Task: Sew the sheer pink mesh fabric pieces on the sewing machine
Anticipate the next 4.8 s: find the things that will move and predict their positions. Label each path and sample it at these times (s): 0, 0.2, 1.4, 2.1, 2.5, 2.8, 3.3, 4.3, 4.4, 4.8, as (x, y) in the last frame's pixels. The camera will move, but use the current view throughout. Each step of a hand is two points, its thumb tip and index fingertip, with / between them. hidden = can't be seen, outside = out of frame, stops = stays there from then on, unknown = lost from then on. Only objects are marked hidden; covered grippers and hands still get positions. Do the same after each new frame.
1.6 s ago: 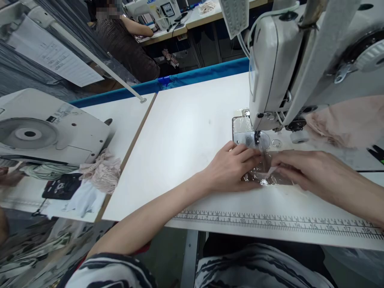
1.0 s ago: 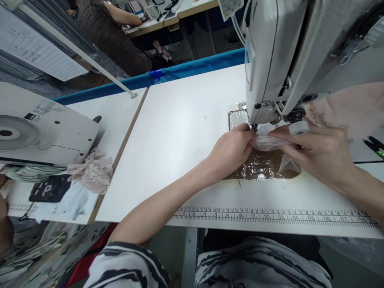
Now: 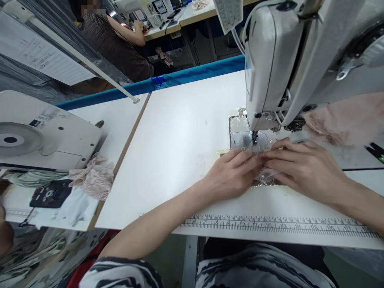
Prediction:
sheer pink mesh piece: (265, 162) (262, 161) (260, 147) stops
left hand: (256, 173)/(262, 167) (254, 176)/(261, 165) (255, 161)/(258, 147) (258, 171)/(258, 155) (257, 168)/(257, 152) (257, 169)/(257, 156) (253, 163)/(256, 152) (253, 161)/(257, 154) (256, 166)/(257, 155) (257, 168)/(257, 155)
right hand: (271, 162)/(267, 169) (275, 160)/(265, 167) (267, 152)/(261, 149) (265, 161)/(260, 152) (265, 159)/(258, 149) (265, 160)/(257, 155) (266, 157)/(260, 156) (269, 158)/(263, 158) stops

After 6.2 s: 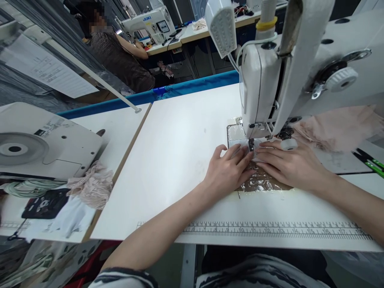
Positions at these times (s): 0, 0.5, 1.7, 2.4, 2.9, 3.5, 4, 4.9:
sheer pink mesh piece: (254, 150) (261, 158) (254, 160) (254, 159) (253, 158) (246, 154) (249, 154) (244, 152)
left hand: (255, 169)/(253, 154) (251, 169)/(250, 155) (259, 175)/(255, 156) (263, 180)/(255, 155) (263, 182)/(255, 155) (254, 174)/(252, 171) (252, 156)/(252, 157) (249, 175)/(255, 162)
right hand: (261, 160)/(257, 152) (276, 151)/(268, 154) (275, 155)/(258, 149) (275, 157)/(257, 150) (273, 156)/(259, 149) (263, 166)/(254, 164) (263, 152)/(258, 152) (265, 168)/(256, 168)

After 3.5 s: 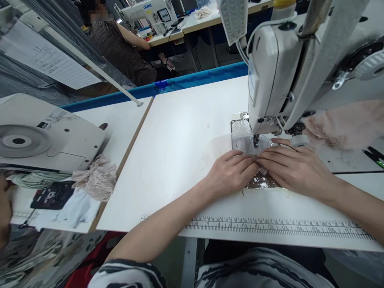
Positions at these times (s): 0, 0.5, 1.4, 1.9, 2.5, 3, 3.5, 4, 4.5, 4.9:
sheer pink mesh piece: (251, 150) (255, 151) (249, 148) (247, 147) (245, 145) (242, 144) (240, 142) (238, 141) (235, 138) (226, 133)
left hand: (259, 170)/(257, 168) (257, 153)/(257, 153) (254, 171)/(260, 159) (254, 167)/(259, 154) (250, 168)/(258, 159) (257, 174)/(258, 163) (258, 176)/(256, 161) (257, 171)/(254, 155) (258, 166)/(254, 148) (259, 164)/(252, 144)
right hand: (268, 163)/(258, 161) (269, 148)/(263, 149) (270, 164)/(261, 164) (271, 160)/(262, 161) (267, 163)/(260, 160) (274, 160)/(261, 158) (273, 160)/(261, 158) (274, 155)/(260, 152) (273, 153)/(261, 150) (273, 156)/(263, 150)

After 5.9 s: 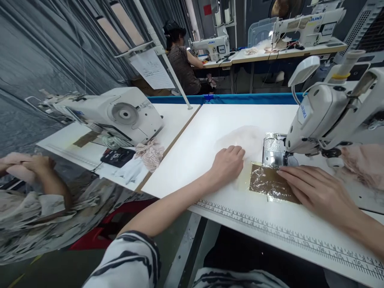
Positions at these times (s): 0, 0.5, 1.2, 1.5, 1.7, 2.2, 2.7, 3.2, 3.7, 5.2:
sheer pink mesh piece: (240, 142) (232, 170) (224, 159) (224, 152) (225, 145) (222, 140) stops
sheer pink mesh piece: hidden hidden hidden hidden hidden hidden hidden (382, 163) outside (372, 263)
left hand: (240, 158)/(242, 154) (215, 159)/(223, 160) (211, 144)/(216, 141) (209, 148)/(211, 139) (213, 140)/(215, 130) (207, 139)/(207, 128) (280, 188)/(290, 182) (341, 205)/(347, 189) (362, 185)/(368, 161) (358, 185)/(357, 182)
right hand: (291, 182)/(279, 172) (240, 164)/(241, 171) (247, 158)/(239, 155) (246, 161)/(239, 157) (246, 155)/(241, 151) (261, 173)/(251, 167) (380, 174)/outside outside outside (357, 223)/outside

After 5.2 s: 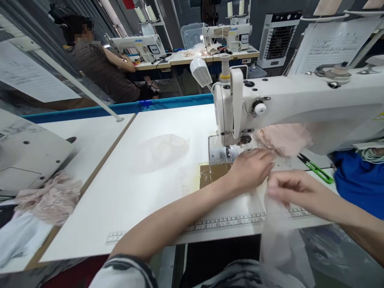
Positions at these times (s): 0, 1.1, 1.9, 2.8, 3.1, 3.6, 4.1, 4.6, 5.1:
sheer pink mesh piece: (278, 224) (229, 212) (234, 219) (232, 218) (230, 217) (229, 211) (232, 205) stops
left hand: (272, 162)/(273, 159) (226, 186)/(229, 178) (235, 185)/(233, 181) (226, 200)/(234, 182) (212, 186)/(227, 181) (227, 178)/(234, 175) (228, 171)/(227, 171) (228, 172)/(231, 171) (228, 174)/(231, 172)
right hand: (266, 196)/(286, 209) (226, 181)/(232, 177) (233, 188)/(234, 183) (236, 206)/(239, 201) (244, 205)/(250, 209) (235, 184)/(232, 175) (230, 172)/(233, 173) (234, 172)/(232, 170) (234, 173)/(232, 174)

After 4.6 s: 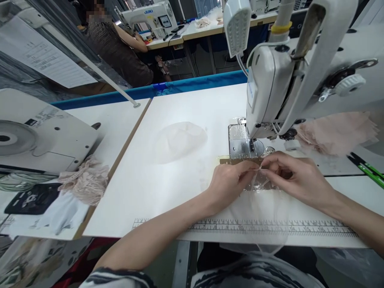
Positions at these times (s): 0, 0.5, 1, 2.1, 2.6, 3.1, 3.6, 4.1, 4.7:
sheer pink mesh piece: (259, 206) (262, 207) (263, 207) (262, 208) (261, 210) (260, 212) (266, 199) (266, 188) (266, 179)
left hand: (255, 169)/(258, 168) (255, 172)/(257, 169) (257, 171)/(261, 172) (260, 175)/(255, 172) (258, 179)/(262, 170) (252, 177)/(250, 179) (254, 174)/(257, 167) (258, 172)/(258, 160) (260, 172)/(255, 155)
right hand: (264, 171)/(261, 168) (264, 172)/(262, 173) (265, 175)/(261, 170) (267, 176)/(259, 174) (278, 186)/(263, 192) (259, 170)/(262, 178) (258, 158)/(257, 160) (265, 161)/(261, 153) (263, 157)/(258, 146)

